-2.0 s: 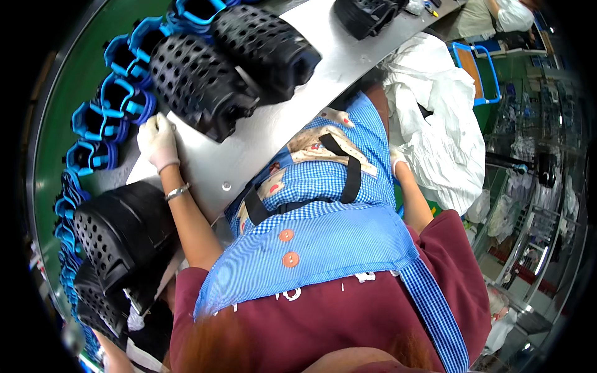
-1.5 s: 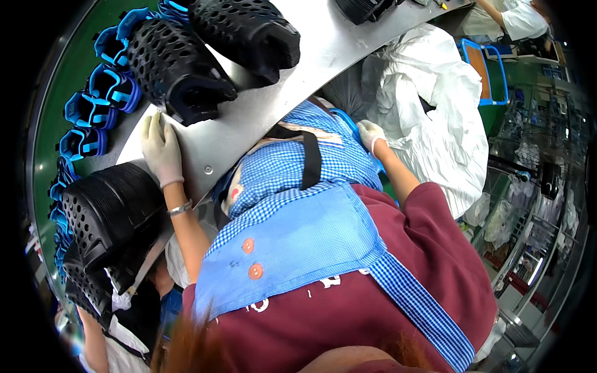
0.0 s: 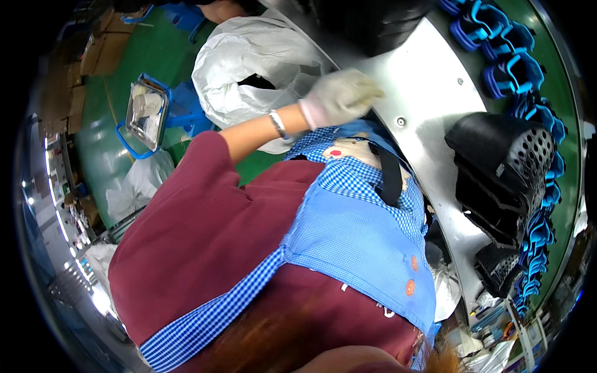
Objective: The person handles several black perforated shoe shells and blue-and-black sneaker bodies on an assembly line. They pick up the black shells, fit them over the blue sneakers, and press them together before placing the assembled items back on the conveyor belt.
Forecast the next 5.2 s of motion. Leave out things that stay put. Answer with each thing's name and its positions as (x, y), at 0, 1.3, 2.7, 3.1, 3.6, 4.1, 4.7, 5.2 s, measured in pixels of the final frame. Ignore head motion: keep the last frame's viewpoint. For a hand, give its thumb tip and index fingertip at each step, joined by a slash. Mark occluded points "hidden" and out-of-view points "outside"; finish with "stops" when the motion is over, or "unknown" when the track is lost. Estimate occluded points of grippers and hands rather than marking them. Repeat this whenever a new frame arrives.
large black perforated shell: (520, 178) (520, 178) (520, 178) (520, 178) (520, 178) (520, 178) (528, 179) (535, 120)
blue-and-black sneaker: hidden hidden outside outside (473, 9) (479, 16) stops
blue-and-black sneaker: hidden hidden (471, 7) (463, 7) (493, 60) (514, 73) (507, 54) (507, 54)
blue-and-black sneaker: hidden hidden (502, 26) (502, 26) (516, 64) (524, 60) stops
blue-and-black sneaker: hidden hidden (502, 58) (502, 58) (533, 105) (557, 124) stops
blue-and-black sneaker: hidden hidden (525, 103) (521, 103) (535, 143) (555, 162) (555, 162) hidden
blue-and-black sneaker: hidden hidden (544, 116) (544, 116) (558, 141) (573, 161) stops
left hand: (373, 100)/(376, 97) (367, 182)/(358, 181) outside outside (493, 42)/(486, 39) (505, 62)/(507, 45) (493, 78)/(490, 64) (555, 83)/(563, 91)
right hand: (377, 185)/(369, 183) (422, 232)/(414, 231) (534, 201)/(533, 197) (508, 133)/(511, 116) (524, 161)/(528, 160) (547, 219)/(559, 204) (516, 231)/(542, 219) (554, 191)/(568, 151)

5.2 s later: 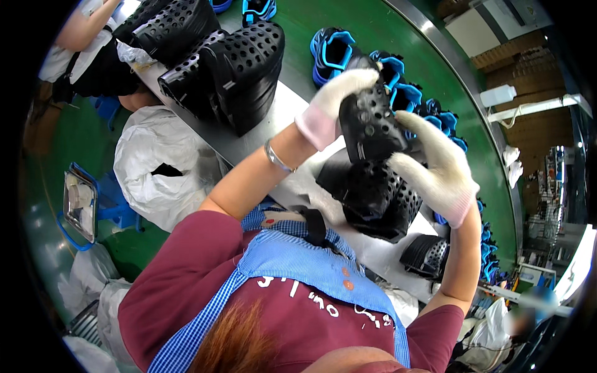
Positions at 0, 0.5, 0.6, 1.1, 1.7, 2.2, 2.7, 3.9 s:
large black perforated shell: (370, 117) (345, 82) (346, 72) (334, 48) hidden hidden (408, 103) (395, 182)
blue-and-black sneaker: (332, 56) (332, 56) (332, 56) (329, 50) (328, 54) (322, 53) (306, 52) (282, 25)
left hand: (364, 75)/(383, 75) (325, 54)/(332, 59) (323, 60)/(327, 61) (334, 79)/(328, 59) (330, 83)/(326, 61) (324, 75)/(321, 57) (322, 75)/(317, 53) (318, 50)/(311, 47)
right hand: (393, 159)/(401, 119) (347, 90)/(364, 88) (354, 79)/(371, 78) (333, 47)/(345, 51) (324, 49)/(329, 53) (327, 50)/(329, 48) (440, 108)/(433, 88) (405, 122)/(405, 117)

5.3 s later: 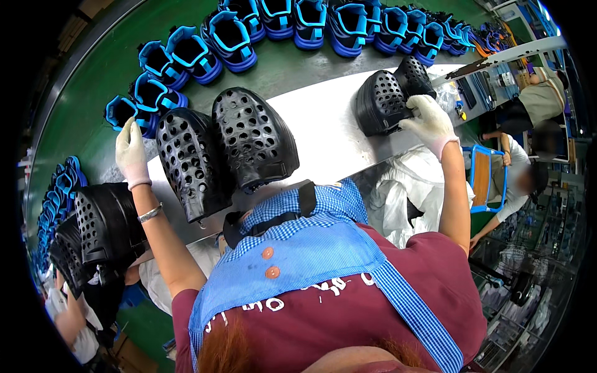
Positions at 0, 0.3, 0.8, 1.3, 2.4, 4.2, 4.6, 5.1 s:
small black perforated shell: (390, 98) (403, 81) (157, 98) (144, 112) hidden hidden hidden hidden
small black perforated shell: hidden hidden hidden hidden hidden (433, 64) (246, 11) (135, 130)
blue-and-black sneaker: (127, 114) (126, 115) (138, 104) (138, 104) (130, 114) (92, 140) stops
left hand: (133, 123)/(131, 118) (120, 119)/(122, 111) (101, 112)/(117, 84) (114, 131)/(122, 123) (148, 131)/(129, 132) (141, 153)/(139, 145) (137, 97)/(125, 83) (123, 131)/(127, 119)
right hand: (404, 124)/(410, 105) (422, 115)/(431, 93) (156, 111)/(151, 81) (134, 127)/(146, 108) (131, 112)/(135, 108) (442, 88)/(454, 74) (301, 29)/outside (150, 128)/(155, 99)

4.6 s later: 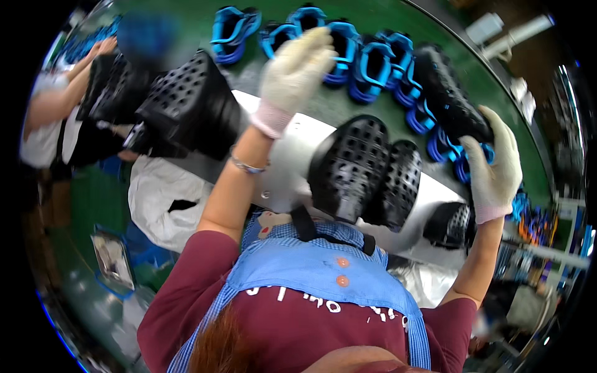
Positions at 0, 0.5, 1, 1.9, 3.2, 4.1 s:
small black perforated shell: (450, 95) (285, 72) (298, 66) (356, 62) (345, 78) (319, 89)
small black perforated shell: hidden hidden hidden (457, 96) (477, 229) (480, 231)
left hand: (327, 58)/(321, 35) (277, 61)/(287, 57) (277, 57)/(289, 57) (320, 61)/(324, 46) (299, 65)/(312, 59) (266, 82)/(275, 80)
right hand: (467, 141)/(484, 113) (307, 87)/(329, 72) (311, 77)/(334, 74) (461, 109)/(463, 110) (485, 204)/(491, 200) (499, 172)/(500, 174)

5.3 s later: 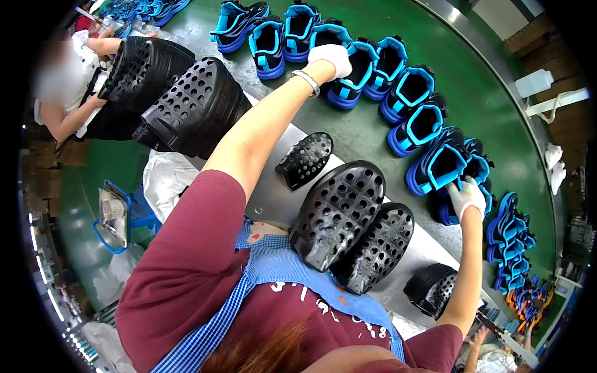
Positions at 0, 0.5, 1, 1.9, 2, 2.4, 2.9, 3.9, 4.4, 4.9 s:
small black perforated shell: (305, 159) (305, 159) (305, 159) (305, 159) (305, 159) (308, 161) (244, 143) (300, 67) hidden hidden
blue-and-black sneaker: (268, 48) (268, 48) (280, 42) (316, 89) (326, 93) (319, 92) (314, 81) (304, 60) (306, 58) (297, 56)
blue-and-black sneaker: (300, 30) (300, 30) (314, 37) hidden hidden hidden hidden (350, 42) stops
blue-and-black sneaker: (328, 39) (401, 82) (387, 83) hidden hidden hidden hidden hidden hidden hidden
blue-and-black sneaker: (353, 75) (424, 121) (412, 99) stops
blue-and-black sneaker: (385, 67) (454, 103) (440, 86) stops
blue-and-black sneaker: (438, 163) (473, 207) (470, 204) (470, 204) (470, 204) (470, 204) hidden hidden hidden hidden
blue-and-black sneaker: (459, 201) (485, 238) (484, 235) (464, 268) (464, 268) hidden hidden hidden hidden hidden
left hand: (343, 66)/(336, 66) (427, 111)/(410, 109) (319, 51)/(308, 50) (334, 87)/(324, 67) (334, 88)/(326, 60) (327, 159)/(312, 129) (262, 82)/(279, 77) (320, 102)/(312, 80) (320, 103)/(310, 81) (314, 102)/(307, 82)
right hand: (449, 183)/(457, 184) (483, 222)/(491, 218) (481, 217)/(484, 216) (409, 290)/(419, 277) (408, 299)/(414, 283) (417, 269)/(420, 256) (330, 187)/(354, 157) (338, 79)/(366, 77) (317, 63)/(330, 64) (313, 62)/(320, 62)

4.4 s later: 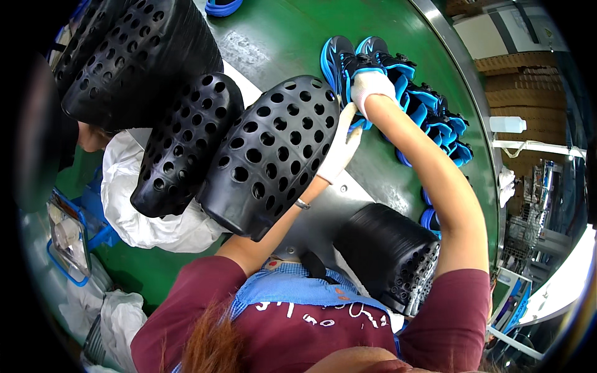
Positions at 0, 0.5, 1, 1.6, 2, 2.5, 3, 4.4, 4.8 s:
blue-and-black sneaker: (351, 75) (346, 71) (309, 40) (323, 26) stops
blue-and-black sneaker: (384, 63) (384, 63) (384, 63) (364, 52) (352, 47) (339, 62) (340, 54) (371, 101) (383, 103)
blue-and-black sneaker: hidden hidden hidden (406, 89) (393, 86) (398, 111) (399, 116) (434, 152) (434, 152)
blue-and-black sneaker: (403, 118) (403, 118) (403, 118) (403, 118) (398, 108) (400, 123) (444, 175) stops
blue-and-black sneaker: (433, 115) (433, 115) (433, 115) (433, 115) (433, 115) (442, 100) (472, 176) stops
left hand: (354, 129)/(351, 104) (349, 127)/(347, 102) (344, 124)/(338, 92) (401, 121)/(399, 98) (383, 116)/(373, 100) (389, 141)/(376, 127) (390, 136)/(374, 115) (399, 157)/(415, 144) (406, 148)/(400, 135)
right hand: (351, 79)/(359, 79) (349, 76)/(350, 76) (308, 26)/(303, 23) (443, 170)/(445, 154) (414, 140)/(416, 117) (414, 163)/(419, 141) (450, 213)/(451, 203) (466, 229)/(472, 223) (438, 297)/(441, 293)

